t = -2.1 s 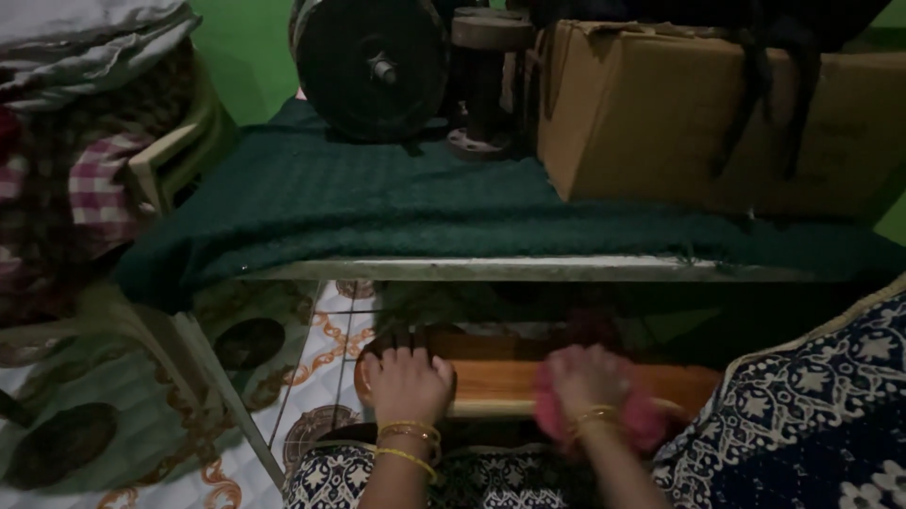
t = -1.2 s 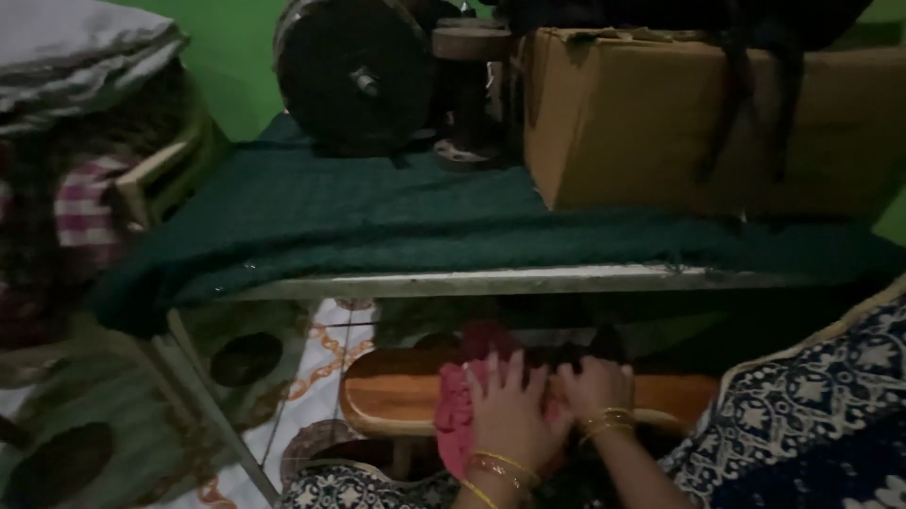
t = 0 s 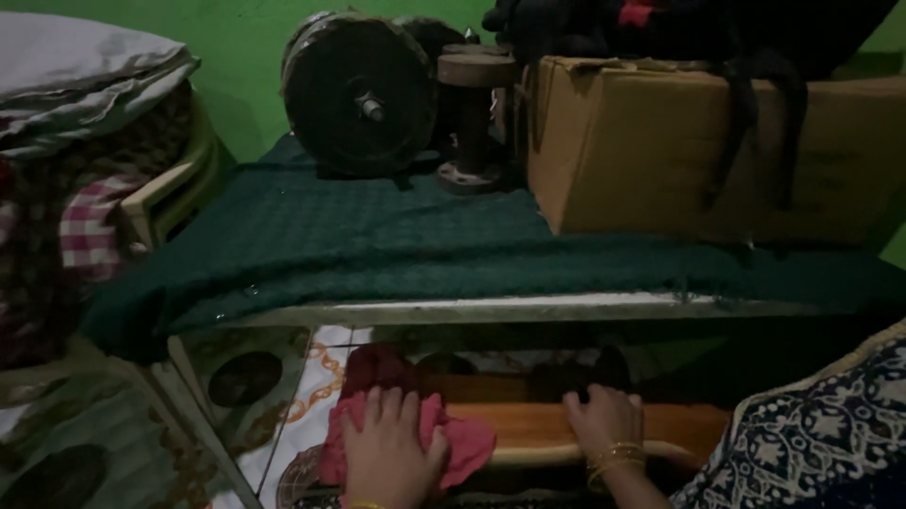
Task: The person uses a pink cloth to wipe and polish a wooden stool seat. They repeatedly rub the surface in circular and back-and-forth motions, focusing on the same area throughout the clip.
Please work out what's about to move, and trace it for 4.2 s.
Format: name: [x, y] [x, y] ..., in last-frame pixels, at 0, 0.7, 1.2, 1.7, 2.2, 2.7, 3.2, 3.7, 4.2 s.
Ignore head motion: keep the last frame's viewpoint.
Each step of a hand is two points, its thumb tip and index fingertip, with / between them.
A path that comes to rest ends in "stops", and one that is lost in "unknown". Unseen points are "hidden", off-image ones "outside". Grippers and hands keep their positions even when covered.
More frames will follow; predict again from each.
pink cloth: [401, 437] [394, 436] [392, 430] [383, 424] [380, 422] [388, 455] [387, 444] [516, 433] [478, 437]
left hand: [438, 429]/[412, 390] [430, 408]/[408, 410] [430, 410]/[405, 413] [425, 403]/[396, 411] [422, 395]/[395, 406] [428, 431]/[403, 416] [423, 414]/[399, 420] [505, 415]/[500, 376] [396, 399]/[376, 396]
right hand: [570, 392]/[589, 415] [567, 399]/[586, 415] [568, 399]/[591, 414] [570, 397]/[591, 412] [573, 397]/[595, 413] [573, 402]/[594, 416] [576, 403]/[596, 421] [542, 404]/[531, 385] [428, 423]/[447, 406]

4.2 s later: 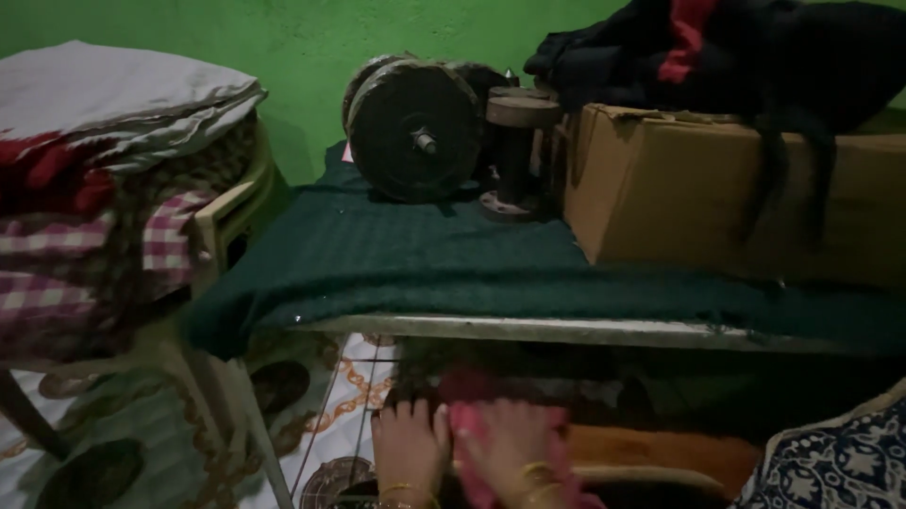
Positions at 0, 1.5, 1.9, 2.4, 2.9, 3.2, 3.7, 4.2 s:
pink cloth: [512, 452] [500, 479] [504, 477] [497, 487] [498, 474] [498, 479] [484, 468] [481, 464]
right hand: [469, 433]/[486, 420] [476, 420]/[476, 412] [472, 411]/[477, 410] [462, 417]/[467, 416] [469, 412]/[484, 401] [458, 431]/[468, 417] [447, 457]/[444, 434] [431, 449]/[429, 418]

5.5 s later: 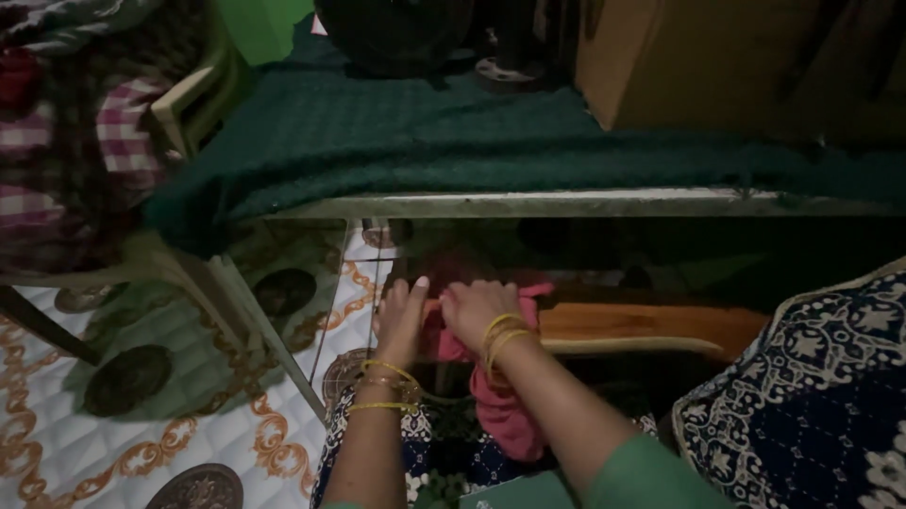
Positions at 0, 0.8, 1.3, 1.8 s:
left hand: [432, 308]/[425, 281] [433, 291]/[411, 282] stops
right hand: [446, 303]/[455, 304] [443, 315]/[433, 292] [444, 313]/[444, 298] [451, 308]/[447, 290]

